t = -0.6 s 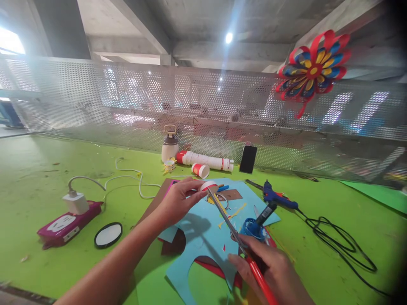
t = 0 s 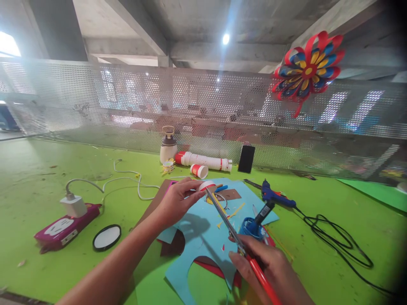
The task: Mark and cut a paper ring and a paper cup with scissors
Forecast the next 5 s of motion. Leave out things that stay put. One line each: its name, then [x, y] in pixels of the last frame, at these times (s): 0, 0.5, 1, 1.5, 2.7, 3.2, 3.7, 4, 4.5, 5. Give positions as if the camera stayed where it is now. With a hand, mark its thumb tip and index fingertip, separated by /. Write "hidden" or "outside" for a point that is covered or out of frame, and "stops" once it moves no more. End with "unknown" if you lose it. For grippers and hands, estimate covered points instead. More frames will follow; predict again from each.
red and yellow handled scissors: [242, 247] [242, 246] [241, 246] [241, 246] [244, 239] stops
right hand: [229, 251]/[224, 250] [231, 249]/[221, 245] [231, 251]/[222, 244] [231, 250]/[224, 249] [253, 240]/[230, 247] unknown

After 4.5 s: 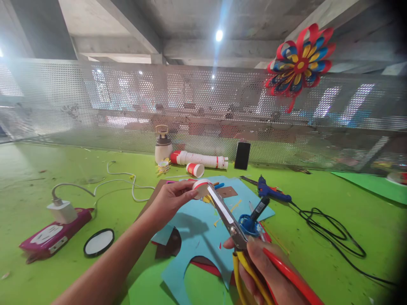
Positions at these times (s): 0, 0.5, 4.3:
left hand: [200, 191]/[204, 191] [201, 191]/[206, 187] [202, 197]/[200, 174]
right hand: [245, 235]/[221, 249] [243, 235]/[224, 247] [233, 260]/[232, 229]

